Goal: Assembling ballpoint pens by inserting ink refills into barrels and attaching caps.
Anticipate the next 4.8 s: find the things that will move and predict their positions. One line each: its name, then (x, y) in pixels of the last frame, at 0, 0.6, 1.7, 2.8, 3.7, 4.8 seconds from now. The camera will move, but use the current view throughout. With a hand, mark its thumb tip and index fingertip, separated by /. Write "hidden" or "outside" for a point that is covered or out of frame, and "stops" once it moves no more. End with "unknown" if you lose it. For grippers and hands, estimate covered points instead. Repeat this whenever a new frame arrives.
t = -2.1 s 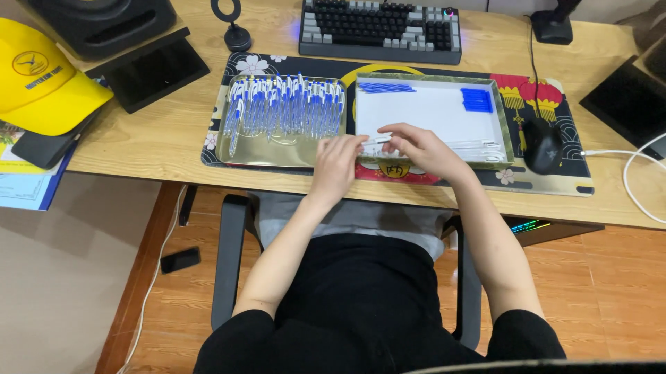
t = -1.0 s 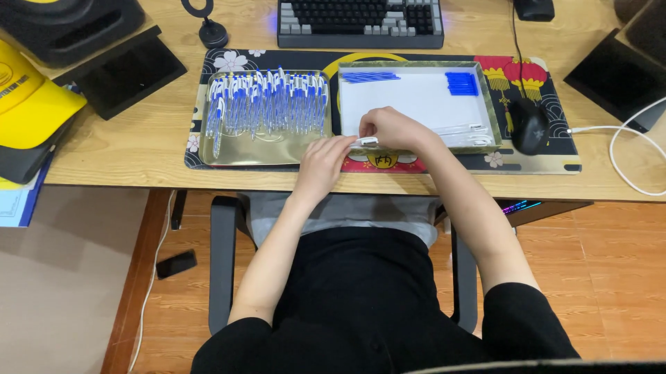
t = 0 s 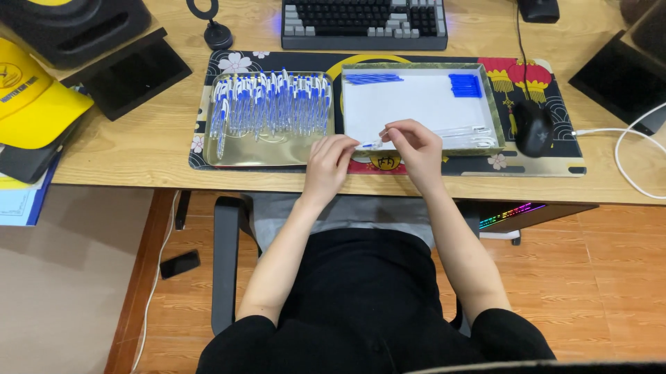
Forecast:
clear pen barrel with white and blue clip: (360, 146) (354, 144) (356, 145) (351, 142) (321, 146) (353, 177)
thin blue ink refill: hidden hidden hidden hidden (367, 89) (401, 171)
left hand: (352, 147)/(358, 144) (347, 145)/(352, 141) (347, 147)/(352, 143) (348, 148)/(352, 139) (334, 138)/(336, 130) (373, 188)/(370, 183)
right hand: (389, 131)/(384, 127) (385, 134)/(381, 130) (383, 134)/(380, 130) (373, 80)/(373, 77) (368, 94)/(364, 89) (402, 171)/(399, 167)

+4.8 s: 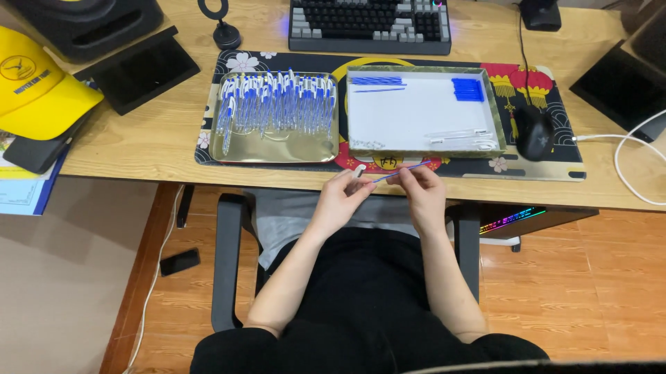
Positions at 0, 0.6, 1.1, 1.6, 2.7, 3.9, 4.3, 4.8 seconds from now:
clear pen barrel with white and blue clip: (355, 176) (368, 185) (366, 181) (364, 179) (363, 172) (362, 171) (363, 174) (373, 182)
thin blue ink refill: (402, 171) (417, 168) (405, 169) hidden hidden hidden hidden hidden
blue pen plunger cap: hidden hidden hidden hidden (469, 99) (473, 89) (428, 142) (410, 168)
left hand: (374, 187)/(371, 181) (373, 188)/(378, 177) (370, 185)/(373, 174) (368, 184)/(370, 173) (363, 178)/(365, 168) (363, 178)/(364, 168) (364, 181)/(366, 171) (372, 187)/(380, 177)
right hand: (403, 171)/(400, 167) (428, 165)/(420, 154) (415, 168)/(430, 145) (416, 148)/(405, 140) (473, 116)/(471, 113) (462, 87)/(460, 77) (428, 139)/(429, 133) (405, 168)/(406, 161)

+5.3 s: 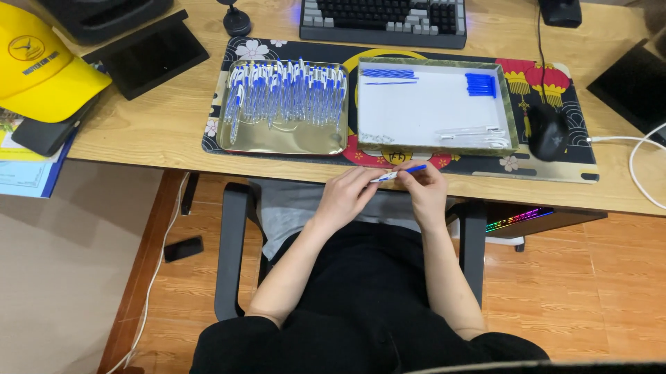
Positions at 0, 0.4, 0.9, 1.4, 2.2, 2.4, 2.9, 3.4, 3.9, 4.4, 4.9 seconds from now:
clear pen barrel with white and blue clip: (380, 179) (379, 180) (376, 172) (378, 174) (367, 167) (368, 167) (370, 166) (372, 170) (377, 180) stops
blue pen plunger cap: (412, 170) (409, 173) (402, 165) (392, 170) (388, 162) (390, 163) (390, 159) (393, 168) (393, 182) hidden hidden
left hand: (378, 181)/(387, 173) (376, 180)/(385, 173) (370, 175)/(378, 167) (374, 176)/(381, 169) (368, 172)/(368, 164) (368, 172)/(366, 168) (371, 172)/(366, 163) (370, 175)/(368, 167) (377, 181)/(379, 172) (373, 175)/(373, 167) (378, 180)/(377, 168)
right hand: (395, 171)/(400, 168) (393, 172)/(397, 170) (418, 165)/(417, 154) (394, 171)/(396, 166) (396, 169)/(388, 157) (402, 167)/(392, 159) (400, 168)/(392, 158) (403, 168)/(388, 158) (399, 179)/(385, 174) (416, 164)/(395, 155) (403, 171)/(384, 170)

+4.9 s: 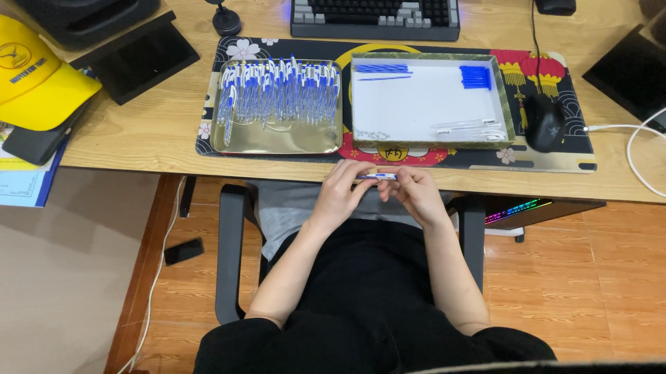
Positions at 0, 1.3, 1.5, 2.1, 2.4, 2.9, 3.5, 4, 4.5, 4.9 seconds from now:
clear pen barrel with white and blue clip: hidden hidden hidden hidden hidden (464, 124) (373, 141) (328, 142) (343, 144) (337, 142)
left hand: (376, 179)/(374, 167) (222, 69)/(227, 80) (229, 92)/(231, 90) (227, 68)/(237, 71) (273, 77)/(281, 73) (314, 125)/(321, 121) (368, 153)/(368, 131) (336, 139)/(350, 134) (354, 143)/(365, 138) (350, 142)/(356, 126)
right hand: (400, 169)/(381, 168) (428, 150)/(413, 149) (423, 153)/(409, 154) (420, 156)/(406, 158) (439, 118)/(433, 118) (461, 130)/(459, 121) (391, 140)/(383, 139) (362, 137)/(359, 127) (369, 136)/(370, 134) (368, 140)/(368, 133)

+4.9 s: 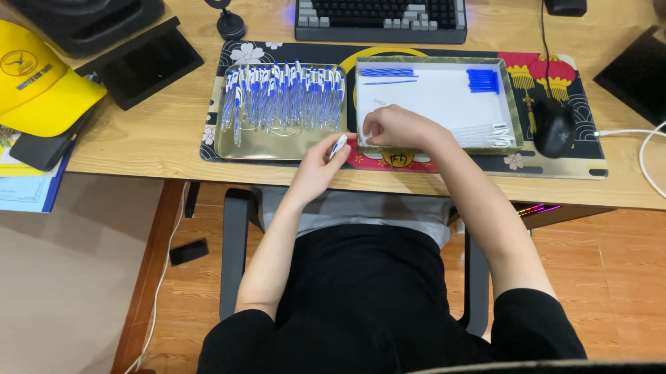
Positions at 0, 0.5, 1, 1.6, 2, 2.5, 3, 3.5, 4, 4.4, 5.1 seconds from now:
clear pen barrel with white and blue clip: (337, 148) (340, 154) (334, 153) (367, 136) (371, 140) (367, 138) (363, 136) (364, 137) (358, 136) (364, 137) (358, 134)
left hand: (350, 148)/(356, 131) (352, 157)/(358, 140) (348, 154)/(356, 138) (370, 145)/(374, 132) (370, 149)/(377, 135) (369, 146)/(375, 136) (365, 143)/(369, 133) (367, 144)/(373, 132) (359, 142)/(365, 131) (365, 144)/(371, 134) (360, 142)/(364, 131)
right hand: (369, 145)/(369, 137) (376, 146)/(377, 140) (379, 137)/(381, 134) (395, 127)/(389, 122) (396, 132)/(390, 130) (385, 133)/(381, 130) (383, 134)/(378, 132) (378, 133)/(374, 127) (407, 206)/(385, 199) outside/(433, 371) (380, 97)/(379, 89)

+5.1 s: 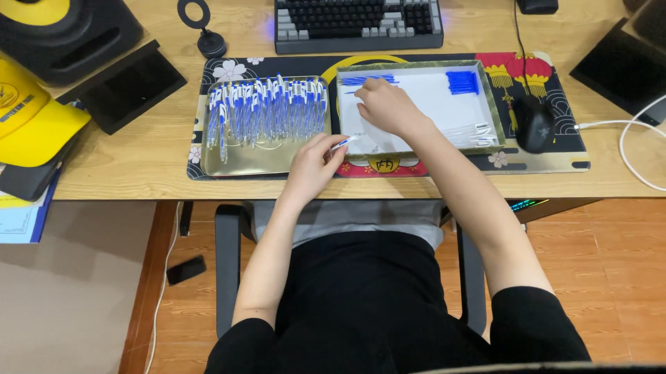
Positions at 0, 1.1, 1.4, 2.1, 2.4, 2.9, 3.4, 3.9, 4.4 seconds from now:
clear pen barrel with white and blue clip: (342, 143) (333, 144) (319, 131) (333, 153) (342, 161) (351, 164) (350, 165) (349, 156) (340, 148)
thin blue ink refill: (366, 91) (362, 107) (361, 111) (372, 144) (385, 148) (396, 143) (383, 147) hidden hidden
left hand: (345, 151)/(348, 139) (337, 148)/(340, 138) (331, 139)/(326, 122) (343, 154)/(343, 149) (353, 166)/(355, 157) (357, 167)/(369, 153) (359, 167)/(367, 149) (355, 161)/(364, 149) (332, 131)/(334, 122)
right hand: (362, 105)/(361, 97) (369, 83)/(366, 77) (359, 116)/(353, 112) (378, 145)/(373, 142) (388, 146)/(380, 145) (408, 138)/(403, 130) (383, 145)/(378, 144) (453, 128)/(450, 126) (452, 120)/(451, 122)

